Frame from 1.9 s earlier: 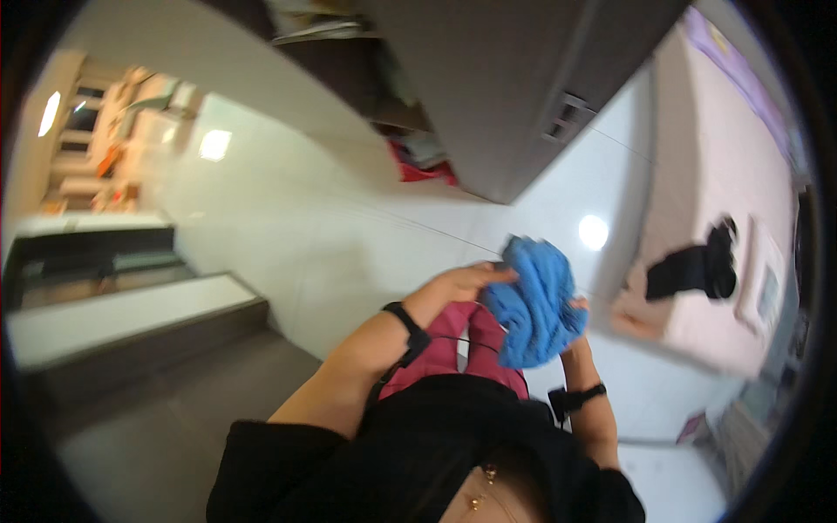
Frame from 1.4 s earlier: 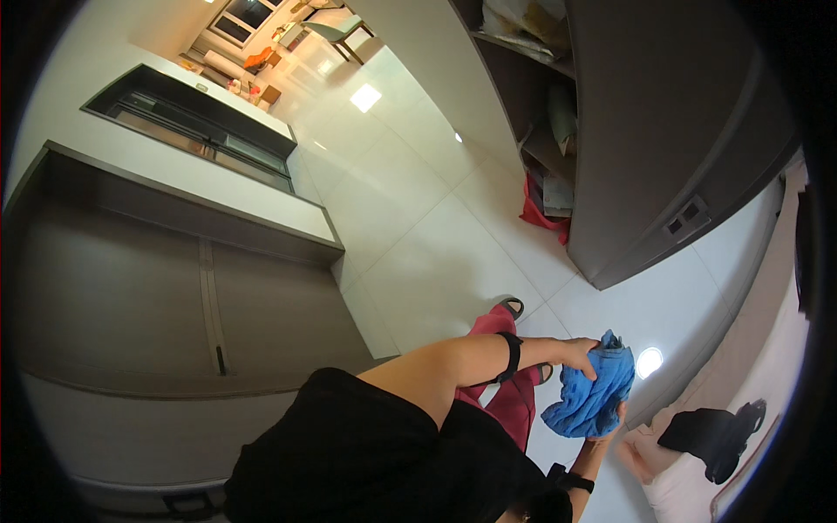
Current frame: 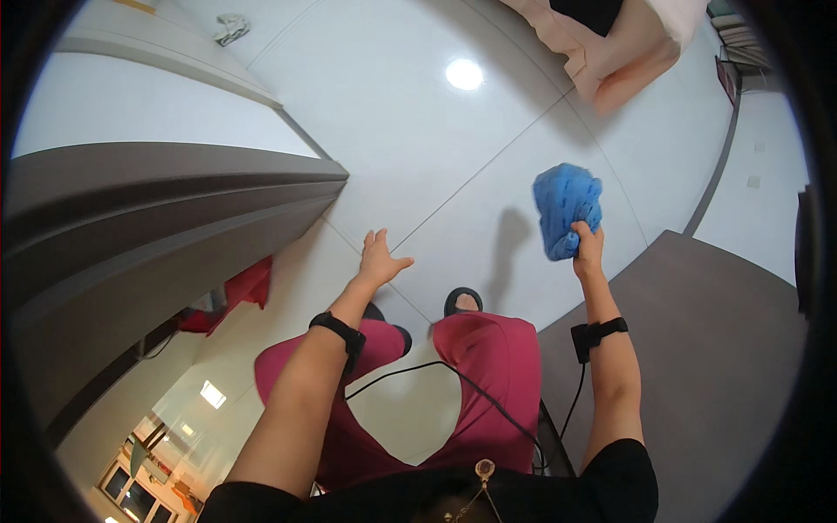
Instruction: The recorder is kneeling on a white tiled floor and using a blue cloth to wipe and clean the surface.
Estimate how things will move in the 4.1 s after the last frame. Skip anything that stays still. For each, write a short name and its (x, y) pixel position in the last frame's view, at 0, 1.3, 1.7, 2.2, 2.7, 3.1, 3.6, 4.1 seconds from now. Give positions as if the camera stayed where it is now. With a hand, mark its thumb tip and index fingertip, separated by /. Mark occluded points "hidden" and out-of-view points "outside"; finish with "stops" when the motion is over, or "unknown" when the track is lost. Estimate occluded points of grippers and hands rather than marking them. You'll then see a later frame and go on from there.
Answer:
blue cloth: (568, 207) (492, 73) (600, 224) (529, 157) (608, 219) (569, 274) (624, 243) (522, 119)
left hand: (410, 259)/(385, 228) (412, 221)/(384, 165) (408, 217)/(381, 163) (401, 214)/(380, 159) unknown
right hand: (570, 223)/(569, 209) (484, 65)/(503, 49) (598, 213)/(618, 223) (499, 147)/(527, 134) (599, 214)/(619, 215) (556, 270)/(577, 267) (627, 226)/(639, 235) (504, 120)/(518, 101)

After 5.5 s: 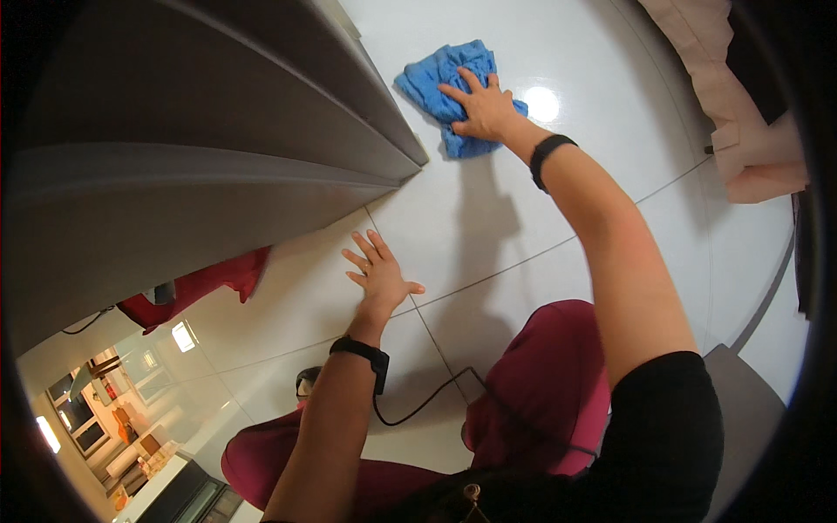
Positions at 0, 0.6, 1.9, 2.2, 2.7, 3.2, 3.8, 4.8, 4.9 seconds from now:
blue cloth: (459, 95) (487, 156) (526, 314) (571, 287) (579, 382) (573, 382) (661, 365) (541, 415) (559, 408)
left hand: (422, 286)/(366, 230) (421, 283)/(369, 226) (414, 269)/(364, 214) (410, 258)/(361, 206) (546, 261)/(539, 203) (574, 288)/(583, 252) (558, 288)/(570, 252) unknown
right hand: (460, 123)/(444, 85) (484, 195)/(471, 155) (491, 315)/(516, 291) (554, 283)/(576, 264) (569, 373)/(594, 370) (559, 376)/(584, 370) (661, 356)/(675, 357) (519, 406)/(550, 413) (543, 396)/(572, 405)

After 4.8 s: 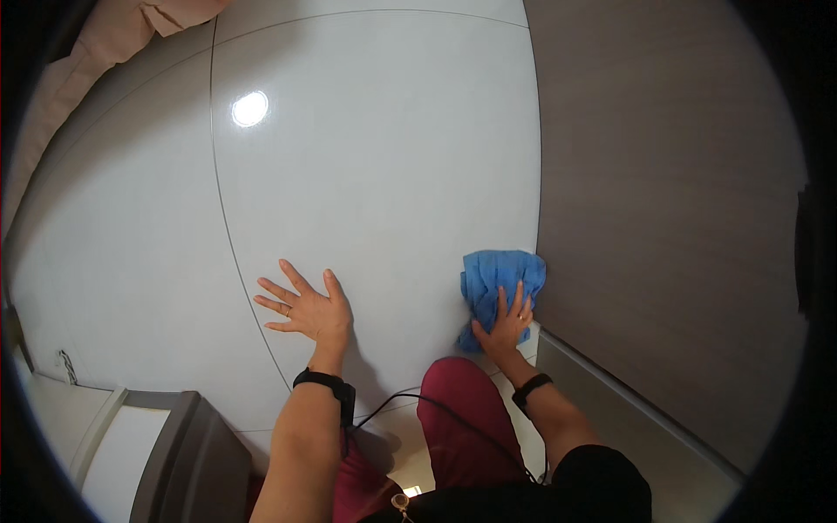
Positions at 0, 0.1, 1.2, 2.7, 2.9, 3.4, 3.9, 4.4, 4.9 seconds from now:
blue cloth: (500, 294) (501, 270) (496, 290) (263, 367) (257, 405) (488, 323) (477, 371) (335, 404) (275, 406)
right hand: (476, 318)/(500, 285) (475, 286)/(502, 253) (480, 305)/(493, 276) (259, 388)/(235, 367) (268, 422)/(242, 409) (473, 327)/(491, 304) (462, 367)/(480, 349) (345, 412)/(317, 400) (277, 417)/(251, 413)

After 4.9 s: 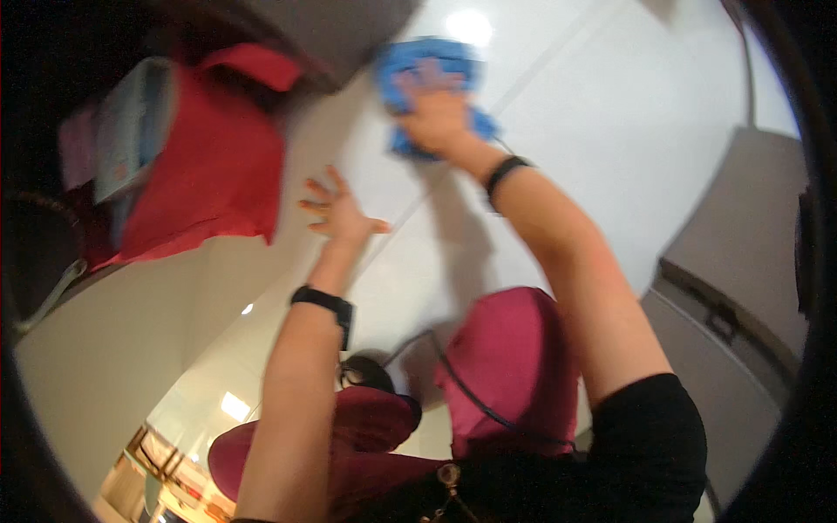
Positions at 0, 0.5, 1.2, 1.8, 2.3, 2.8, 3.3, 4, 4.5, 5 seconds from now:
blue cloth: (432, 94) (578, 159) (586, 298) (622, 229) (598, 301) (595, 311) (580, 322) (537, 296) (590, 370) (551, 298)
left hand: (387, 224)/(324, 164) (361, 223)/(306, 164) (358, 228)/(304, 170) (355, 221)/(299, 165) (351, 229)/(298, 167) (393, 223)/(333, 163) (398, 215)/(336, 172) (367, 209)/(320, 159) (403, 282)/(371, 219) (423, 291)/(385, 226)
right hand: (403, 111)/(399, 72) (560, 166)/(579, 139) (570, 298)/(594, 289) (604, 236)/(626, 213) (575, 309)/(604, 296) (562, 319)/(592, 307) (542, 465)/(559, 459) (503, 303)/(527, 281) (578, 365)/(597, 362) (514, 300)/(553, 280)

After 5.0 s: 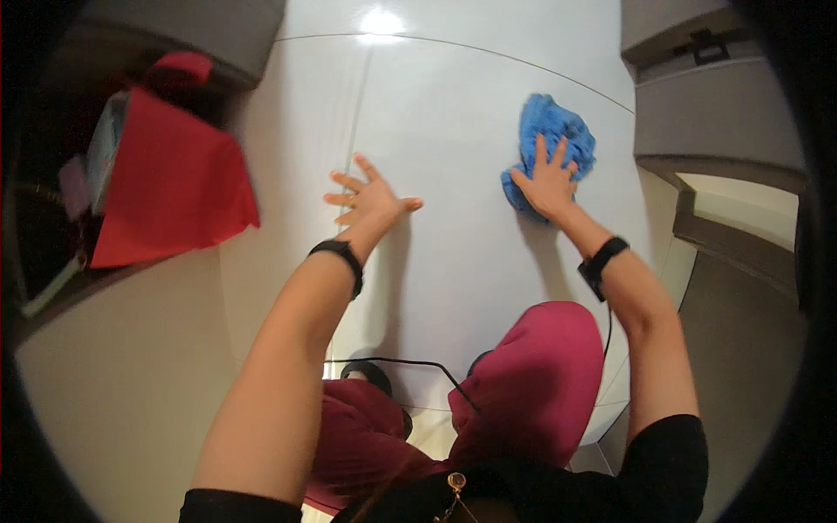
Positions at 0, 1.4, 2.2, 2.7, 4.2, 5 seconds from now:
blue cloth: (549, 152) (318, 126) (537, 217) (294, 259) (630, 325) (473, 258)
left hand: (419, 202)/(353, 157) (364, 132)/(352, 112) (535, 267)/(544, 249) (324, 279)/(317, 257) (296, 306)/(282, 252) (284, 311)/(261, 248)

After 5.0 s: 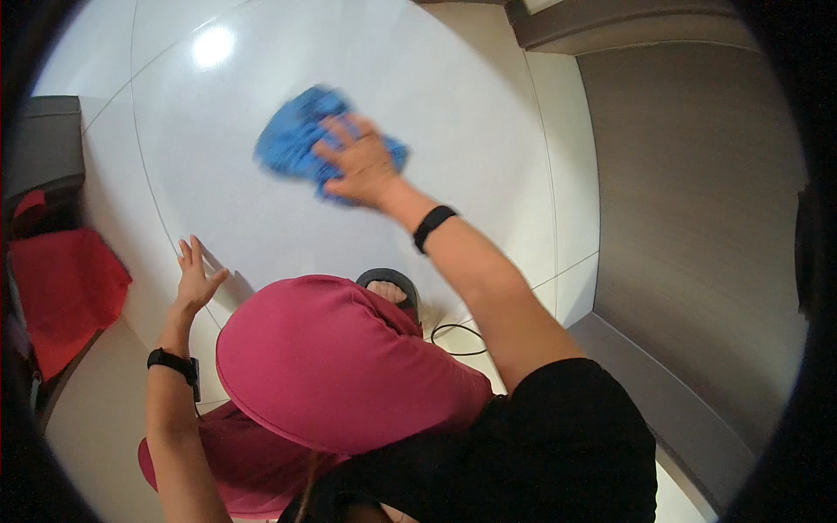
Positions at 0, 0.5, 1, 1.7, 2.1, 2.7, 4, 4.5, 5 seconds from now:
blue cloth: (327, 141) (561, 221) (335, 194) (563, 255) (455, 170) (380, 169) (322, 230) (266, 279) (367, 186)
left hand: (224, 270)/(189, 233) (208, 227)/(188, 209) (213, 220)/(195, 199) (215, 203)/(196, 179) (240, 200)/(219, 169) (285, 219)/(238, 199) (352, 247)/(307, 201) (285, 276)/(259, 259) (389, 185)/(372, 157)
right hand: (329, 181)/(317, 145) (542, 220)/(568, 215) (337, 230)/(323, 204) (551, 250)/(571, 252) (424, 187)/(448, 164) (390, 210)/(362, 178) (598, 274)/(613, 247) (526, 280)/(565, 239) (521, 283)/(559, 242)

